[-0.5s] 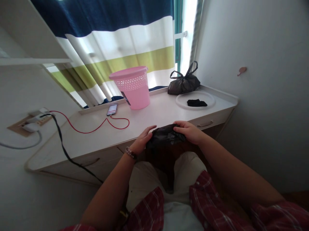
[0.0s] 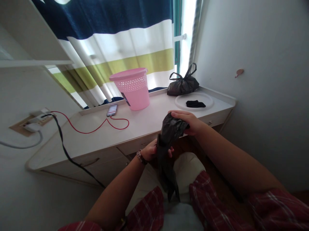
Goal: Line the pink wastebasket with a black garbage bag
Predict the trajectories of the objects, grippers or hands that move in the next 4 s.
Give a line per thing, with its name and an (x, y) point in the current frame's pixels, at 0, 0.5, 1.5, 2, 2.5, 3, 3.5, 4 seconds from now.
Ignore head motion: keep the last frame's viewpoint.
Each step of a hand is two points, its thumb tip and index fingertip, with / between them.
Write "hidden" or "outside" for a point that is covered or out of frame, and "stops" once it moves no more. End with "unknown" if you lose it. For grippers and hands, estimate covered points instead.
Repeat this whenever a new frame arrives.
black garbage bag: (167, 142) (178, 119) (149, 137) (160, 125) (159, 133) (147, 138) (154, 139) (142, 141)
left hand: (156, 150)/(171, 148) (140, 153)/(146, 152) (147, 122)/(144, 116) (142, 119)/(138, 118) unknown
right hand: (172, 113)/(169, 116) (221, 73)/(218, 81) (166, 152)/(170, 157) (185, 122)/(186, 126) (185, 132)/(187, 135) (163, 120)/(163, 100) (151, 108)/(149, 105) (151, 111)/(148, 114)

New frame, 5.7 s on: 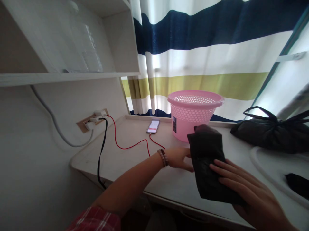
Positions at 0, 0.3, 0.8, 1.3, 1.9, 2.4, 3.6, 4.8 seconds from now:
black garbage bag: (211, 164) (203, 168) (214, 173) (221, 185) (237, 210) (229, 196) (233, 189) (235, 182)
left hand: (194, 172)/(200, 159) (190, 190)/(195, 168) (212, 210)/(210, 202) (223, 209)/(214, 189) outside (227, 216)/(221, 192) (242, 223)/(241, 203) (249, 203)/(238, 175)
right hand: (229, 195)/(217, 185) (219, 203)/(204, 185) (225, 200)/(221, 200) (234, 221)/(226, 200) outside (242, 214)/(242, 201) (231, 188)/(232, 180) (242, 179)/(235, 167)

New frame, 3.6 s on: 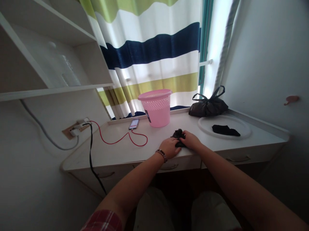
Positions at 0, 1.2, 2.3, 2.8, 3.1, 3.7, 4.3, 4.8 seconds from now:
black garbage bag: (179, 137) (183, 136) (181, 144) (176, 139) (174, 127) (176, 132) (174, 131) (177, 132)
left hand: (181, 148)/(181, 140) (189, 142)/(185, 132) (181, 155)/(172, 141) (175, 143)/(172, 138) (172, 132)/(172, 130) (177, 135)/(177, 128) (181, 137)/(176, 125) (183, 143)/(180, 129)
right hand: (181, 138)/(182, 135) (185, 132)/(182, 128) unknown

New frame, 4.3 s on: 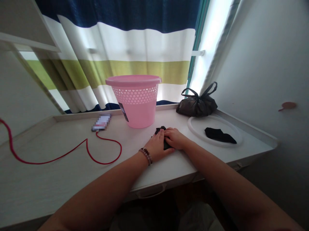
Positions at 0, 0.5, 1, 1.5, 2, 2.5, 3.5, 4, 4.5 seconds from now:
black garbage bag: (163, 138) (167, 139) (170, 144) (171, 144) (171, 143) (171, 144) (166, 140) stops
left hand: (174, 149)/(166, 130) (178, 162)/(172, 136) (181, 174)/(179, 143) (189, 172)/(186, 144) (187, 172)/(184, 148) (190, 176)/(185, 149) (187, 175)/(179, 146) (189, 182)/(180, 150) (187, 176)/(178, 148)
right hand: (166, 139)/(159, 135) (166, 131)/(161, 126) (159, 133)/(160, 123) (160, 131)/(160, 123) unknown

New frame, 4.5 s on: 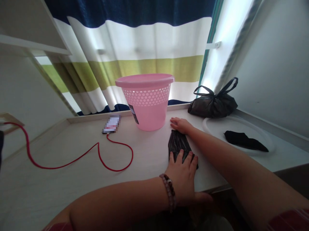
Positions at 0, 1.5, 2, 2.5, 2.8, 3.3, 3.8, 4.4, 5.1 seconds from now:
left hand: (217, 198)/(199, 157) (204, 174)/(190, 146) (205, 176)/(190, 147) (207, 178)/(189, 156) (193, 164)/(188, 162) (195, 163)/(188, 154) (190, 157)/(188, 154) (188, 149)/(184, 143) (111, 115)/(113, 116)
right hand: (171, 125)/(170, 120) (169, 139)/(167, 126) (168, 135)/(168, 125) (168, 134)/(168, 124) unknown

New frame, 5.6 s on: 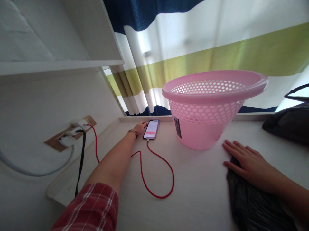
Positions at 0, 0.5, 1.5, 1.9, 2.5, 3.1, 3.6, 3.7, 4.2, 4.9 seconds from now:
black garbage bag: (253, 202) (253, 202) (253, 202) (253, 202) (256, 211) (272, 216) outside outside (240, 215) (233, 197)

